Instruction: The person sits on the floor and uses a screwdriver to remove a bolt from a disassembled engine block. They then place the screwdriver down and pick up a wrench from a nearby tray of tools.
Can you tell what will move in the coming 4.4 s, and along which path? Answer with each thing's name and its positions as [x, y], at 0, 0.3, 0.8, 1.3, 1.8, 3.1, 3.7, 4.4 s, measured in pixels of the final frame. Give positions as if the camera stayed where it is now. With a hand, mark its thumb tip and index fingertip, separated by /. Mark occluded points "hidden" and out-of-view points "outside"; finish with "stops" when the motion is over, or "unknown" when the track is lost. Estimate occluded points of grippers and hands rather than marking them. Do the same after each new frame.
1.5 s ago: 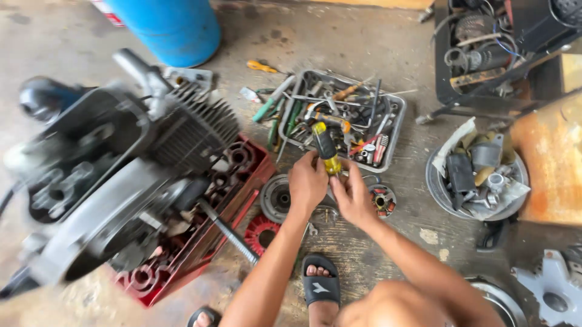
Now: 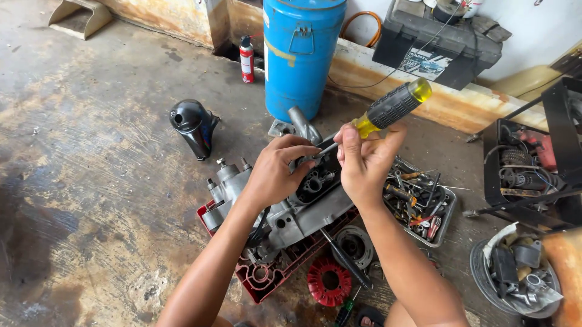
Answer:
yellow and black screwdriver: [373, 121] [369, 119] [346, 109] [348, 118] [351, 110] [362, 115] [355, 114] [360, 109]
right hand: [352, 128]/[379, 112] [343, 127]/[375, 113] [321, 131]/[332, 127] [323, 135]/[327, 132] [326, 136]/[326, 136] [340, 130]/[331, 130] [336, 131]/[335, 131] [339, 132]/[328, 126]

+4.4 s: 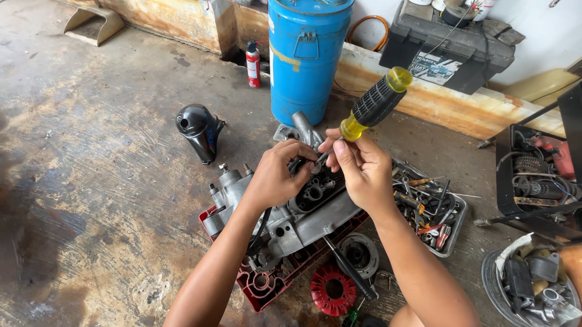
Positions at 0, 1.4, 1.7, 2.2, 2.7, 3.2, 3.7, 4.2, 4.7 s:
yellow and black screwdriver: [360, 119] [358, 119] [359, 115] [359, 116] [384, 105] [423, 96] [307, 138] [302, 139] [301, 145]
small round metal cap with bolt: [317, 166] [315, 162] [315, 162] [316, 160] [317, 157] [319, 165] [280, 165] [280, 182] [284, 181]
left hand: [311, 164]/[315, 158] [313, 175]/[311, 153] [314, 174]/[310, 154] [314, 173]/[311, 154] [316, 164]/[318, 152] [319, 172]/[322, 155] [270, 165]/[274, 159] [278, 182]/[277, 174] [280, 181]/[280, 174]
right hand: [338, 143]/[327, 136] [331, 138]/[331, 130] [335, 137]/[326, 126] [334, 136]/[332, 133] [348, 130]/[342, 121] [385, 124]/[376, 118] [306, 169]/[315, 160] [308, 174]/[315, 163] [308, 174]/[315, 168]

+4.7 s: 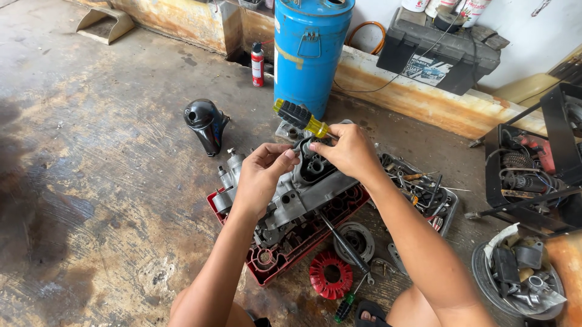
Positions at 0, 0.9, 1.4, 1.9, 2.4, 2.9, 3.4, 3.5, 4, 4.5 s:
yellow and black screwdriver: [309, 124] [373, 158] [425, 177] [453, 193] [478, 216] [421, 241] [388, 253] [385, 254] [408, 247] [410, 227]
small round metal cap with bolt: [295, 153] [353, 173] [408, 202] [444, 226] [478, 250] [417, 263] [382, 267] [382, 267] hidden hidden
left hand: [292, 152]/[291, 148] [344, 167]/[348, 171] [402, 199]/[401, 196] [442, 224]/[447, 218] [473, 249]/[483, 239] [414, 262]/[413, 259] [379, 268]/[374, 269] [378, 268]/[373, 270] [388, 275]/[381, 278] [416, 294]/[412, 287]
right hand: [316, 150]/[322, 145] [368, 176]/[371, 177] [415, 203]/[420, 195] [448, 216]/[440, 220] [480, 246]/[469, 241] [421, 259]/[423, 266] [394, 263]/[396, 267] [390, 265]/[394, 266] [406, 260]/[416, 261] [418, 240]/[406, 232]

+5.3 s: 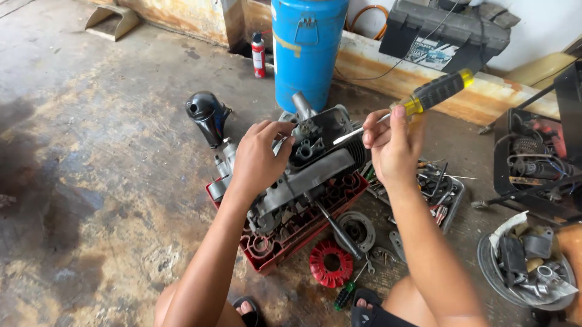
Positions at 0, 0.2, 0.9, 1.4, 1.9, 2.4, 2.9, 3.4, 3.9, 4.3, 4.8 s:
yellow and black screwdriver: [418, 103] [400, 101] [379, 99] [375, 100] [379, 118] [373, 139] [364, 165] [366, 168] [364, 172] [366, 165] [363, 176]
left hand: [292, 141]/[292, 130] [290, 136]/[300, 123] [294, 144]/[300, 125] [293, 140]/[298, 126] [299, 137]/[300, 127] [300, 137]/[301, 129] [301, 137]/[303, 124] stops
right hand: [403, 107]/[404, 98] [388, 105]/[380, 100] [367, 103]/[360, 98] [358, 103]/[355, 98] [364, 119]/[359, 111] [352, 135]/[356, 123] [339, 160]/[354, 147] [341, 161]/[353, 150] [341, 164]/[351, 155] [344, 159]/[356, 150] [337, 168]/[350, 158]

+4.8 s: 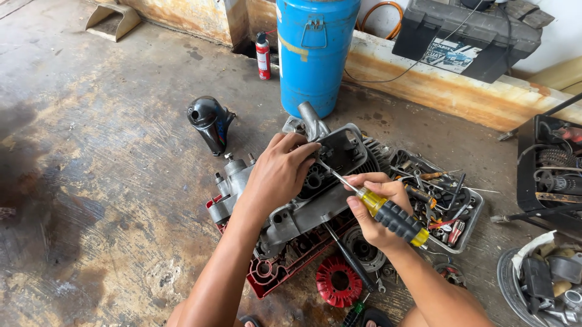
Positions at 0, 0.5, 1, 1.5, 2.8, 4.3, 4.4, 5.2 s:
yellow and black screwdriver: [379, 207] [384, 205] [396, 152] [383, 131] [387, 118] [373, 100] [369, 99] [469, 135]
small grey metal carburetor cover: [319, 150] [318, 152] [315, 153] [312, 155] [313, 154] [313, 149] [313, 149] [364, 191]
left hand: [311, 160]/[316, 146] [311, 161]/[316, 148] [312, 163]/[315, 149] [310, 164]/[313, 149] [308, 164]/[312, 149] [311, 162]/[310, 145] [311, 161]/[310, 145] [375, 195]/[383, 166]
right hand: [350, 197]/[365, 186] [350, 198]/[365, 184] [379, 151]/[369, 134] [380, 129]/[369, 123] [354, 128]/[361, 119] [345, 117]/[347, 106] [342, 116]/[344, 107] [440, 147]/[441, 132]

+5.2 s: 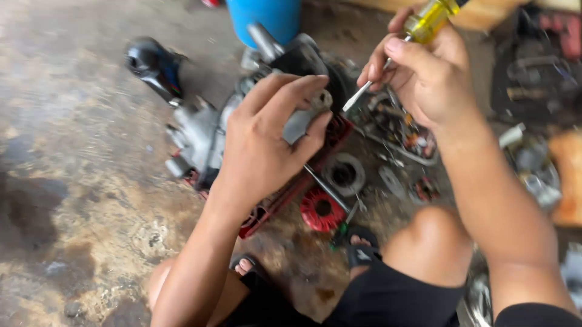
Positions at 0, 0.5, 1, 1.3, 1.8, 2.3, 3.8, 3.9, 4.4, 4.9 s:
yellow and black screwdriver: [427, 22] [459, 128] [410, 165] [409, 169] [417, 156] [442, 87] [273, 34] [272, 34] [263, 43] [264, 43]
small grey metal carburetor cover: [306, 114] [412, 201] [367, 188] [368, 190] hidden hidden hidden hidden hidden hidden
left hand: [322, 117]/[322, 79] [425, 206]/[418, 198] [371, 196]/[366, 190] [366, 193]/[364, 194] [385, 202]/[376, 201] [395, 207]/[387, 193] [247, 95]/[251, 90] [247, 95]/[251, 90] [246, 91]/[251, 86] [247, 88]/[251, 82]
right hand: [395, 46]/[395, 25] [439, 144]/[437, 141] [399, 171]/[398, 170] [399, 173]/[398, 172] [407, 165]/[406, 160] [423, 102]/[410, 97] [244, 59]/[250, 35] [241, 61]/[249, 35] [237, 71]/[252, 41] [247, 70]/[253, 63]

